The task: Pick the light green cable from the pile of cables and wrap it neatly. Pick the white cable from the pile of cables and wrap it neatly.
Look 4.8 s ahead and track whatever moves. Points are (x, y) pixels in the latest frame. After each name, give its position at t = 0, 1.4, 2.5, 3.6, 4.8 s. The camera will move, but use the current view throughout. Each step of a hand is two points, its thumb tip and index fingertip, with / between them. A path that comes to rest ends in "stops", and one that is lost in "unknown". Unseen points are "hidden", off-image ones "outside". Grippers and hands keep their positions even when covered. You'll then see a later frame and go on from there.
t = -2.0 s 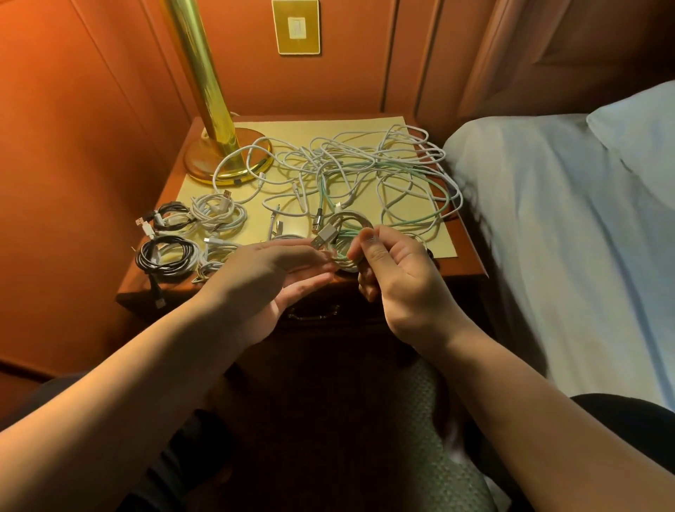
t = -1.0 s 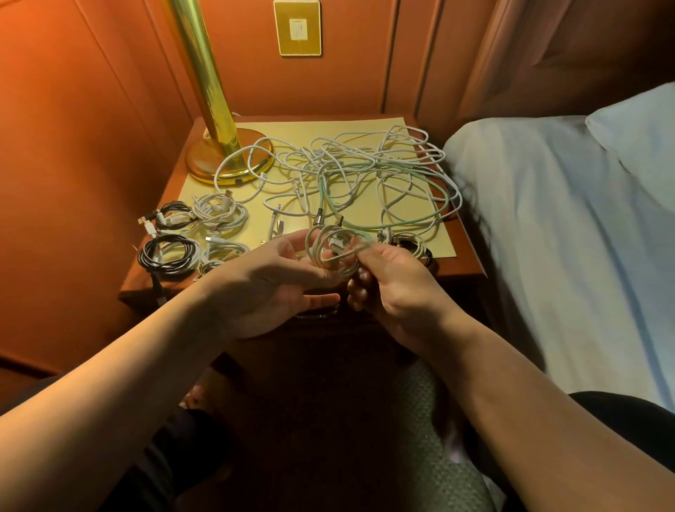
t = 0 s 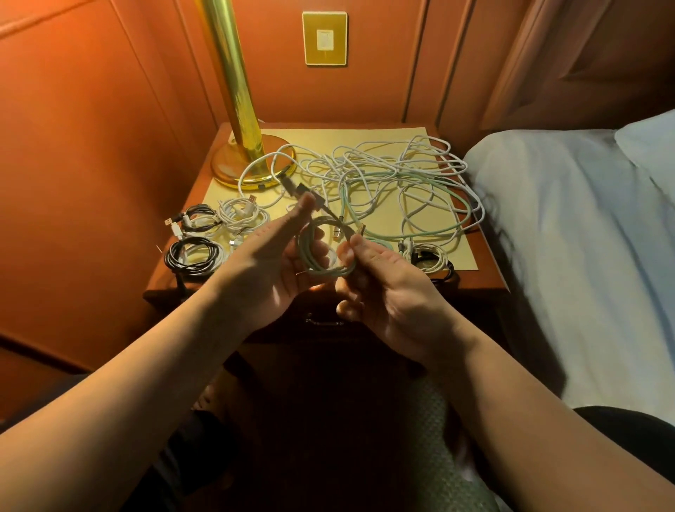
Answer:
pale gray-green cable: (326, 245) (261, 195) (295, 207) hidden (292, 191)
white charging cable: hidden (314, 204) (351, 207) (345, 201) (327, 128)
left hand: (314, 206)/(328, 225) (267, 187)/(258, 189) (299, 197)/(285, 189) (338, 211)/(331, 199) (296, 104)/(305, 121)
right hand: (351, 237)/(343, 263) (330, 221)/(312, 213) (369, 193)/(361, 188) (357, 204)/(355, 207) (355, 163)/(360, 167)

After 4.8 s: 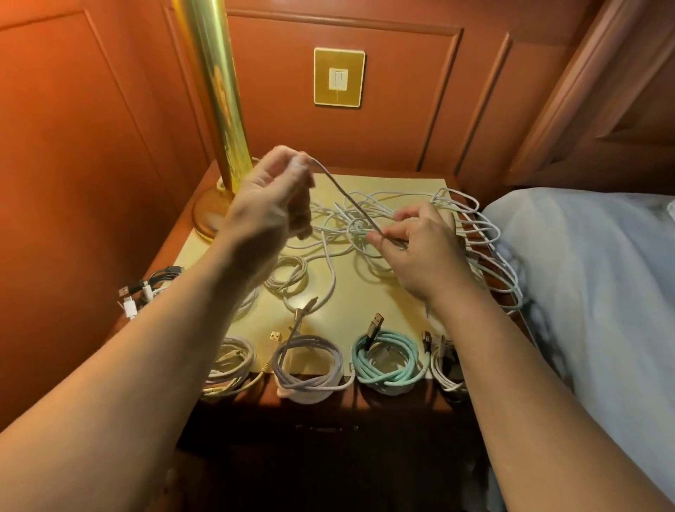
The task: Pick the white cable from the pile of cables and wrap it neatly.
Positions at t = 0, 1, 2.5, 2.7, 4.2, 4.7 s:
white charging cable: (340, 188) (323, 169) (229, 173) (229, 173) (204, 169) (231, 184)
left hand: (302, 161)/(312, 184) (342, 196)/(342, 204) (235, 150)/(230, 166) (226, 148)/(221, 166) (196, 141)/(204, 181) unknown
right hand: (370, 229)/(375, 232) (370, 236)/(376, 237) (372, 246)/(391, 257) (371, 246)/(383, 247) (371, 249)/(378, 265) (423, 255)/(400, 272)

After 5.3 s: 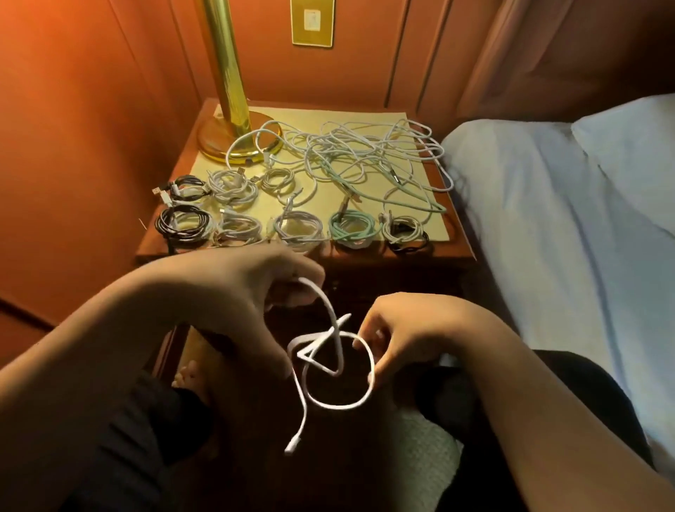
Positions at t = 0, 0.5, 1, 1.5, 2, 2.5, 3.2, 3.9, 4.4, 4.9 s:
white charging cable: (329, 359) (350, 403) (318, 462) (291, 352) (306, 342) (243, 341) (294, 333) (249, 335) (313, 327) (254, 330)
left hand: (320, 351)/(299, 308) (331, 366)/(330, 400) (270, 303)/(250, 361) (275, 307)/(289, 342) (298, 318)/(272, 376) (224, 262)/(270, 288) (278, 302)/(249, 345) (249, 278)/(276, 321) (307, 314)/(298, 376) (216, 267)/(215, 296)
right hand: (370, 383)/(351, 355) (359, 365)/(359, 382) (286, 356)/(282, 379) (284, 362)/(287, 376) (308, 337)/(288, 341) (281, 384)/(310, 418) (300, 334)/(295, 358) (298, 361)/(310, 394) (318, 323)/(319, 330) (286, 354)/(294, 400)

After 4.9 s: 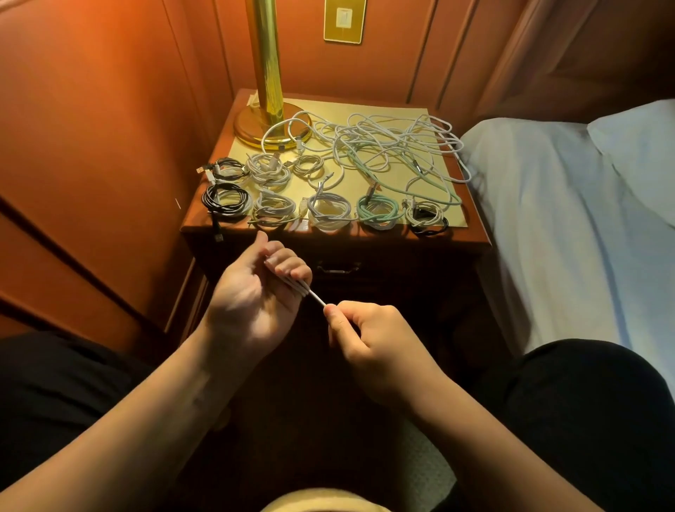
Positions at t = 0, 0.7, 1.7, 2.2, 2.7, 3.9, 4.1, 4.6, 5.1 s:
white charging cable: (301, 285) (352, 295) (327, 290) (295, 285) (308, 296) (328, 365) (319, 349) (317, 305) (352, 271)
left hand: (267, 231)/(271, 252) (352, 269)/(348, 332) (322, 232)/(317, 276) (280, 234)/(268, 274) (301, 252)/(285, 282) (352, 322)/(339, 372) (347, 305)/(325, 348) (313, 251)/(321, 311) (346, 286)/(326, 264)
right hand: (327, 308)/(334, 346) (378, 269)/(372, 294) (338, 285)/(347, 304) (359, 303)/(362, 331) (349, 296)/(339, 298) (292, 415)/(302, 391) (288, 393)/(304, 384) (300, 315)/(297, 319) (365, 263)/(353, 288)

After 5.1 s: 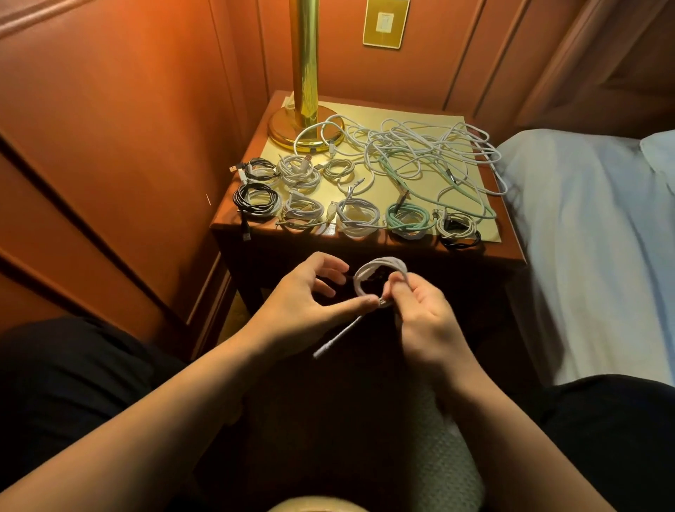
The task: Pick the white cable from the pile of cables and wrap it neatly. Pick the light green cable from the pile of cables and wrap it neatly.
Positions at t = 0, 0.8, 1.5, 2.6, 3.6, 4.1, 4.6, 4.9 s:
white charging cable: (380, 281) (374, 288) (360, 307) (362, 224) (340, 157) (344, 159) (352, 147) (353, 169)
tangled white cables: (409, 147) (409, 147) (409, 147) (409, 147) (409, 147) (401, 138) (394, 134) (409, 123)
left hand: (373, 297)/(353, 272) (376, 309)/(374, 313) (374, 347)/(373, 335) (343, 225)/(342, 238) (340, 146)/(318, 139) (350, 176)/(346, 165) (354, 166)/(350, 161) (352, 189)/(348, 181)
right hand: (393, 274)/(379, 299) (406, 268)/(390, 305) (374, 289)/(351, 309) (398, 209)/(370, 233) (352, 154)/(354, 176) (370, 185)/(366, 181) (410, 150)/(404, 150) (395, 155)/(391, 148)

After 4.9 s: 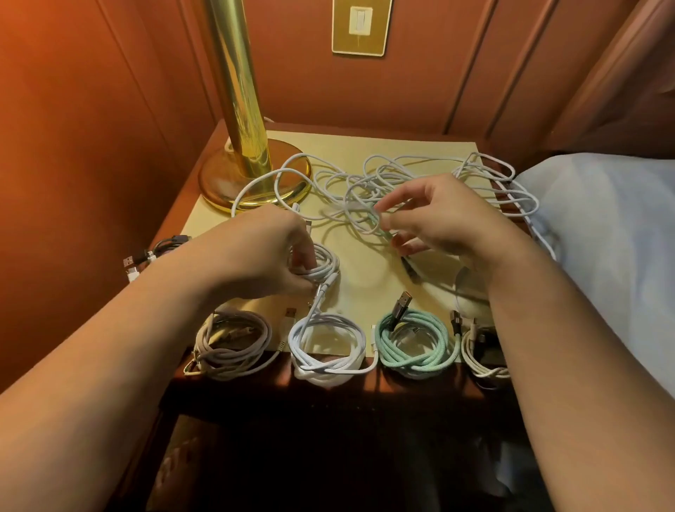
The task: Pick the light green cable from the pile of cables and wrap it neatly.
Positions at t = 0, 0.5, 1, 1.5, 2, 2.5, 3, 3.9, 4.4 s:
light green cable with dark plugs: (406, 259) (400, 246) (449, 121) (499, 102) (518, 41) outside hidden hidden (417, 55)
left hand: (320, 287)/(313, 273) (327, 235)/(324, 235) (374, 198)/(368, 198) (378, 142)/(366, 128) (322, 118)/(310, 83) (349, 101)/(383, 88) outside (476, 168)/(461, 156) (322, 50)/(356, 90)
right hand: (385, 223)/(379, 213) (385, 251)/(400, 257) (435, 152)/(430, 156) (463, 173)/(441, 174) (558, 119)/(521, 168) (617, 105)/(567, 107) (548, 179)/(545, 179) (434, 205)/(423, 207) (458, 204)/(461, 209)

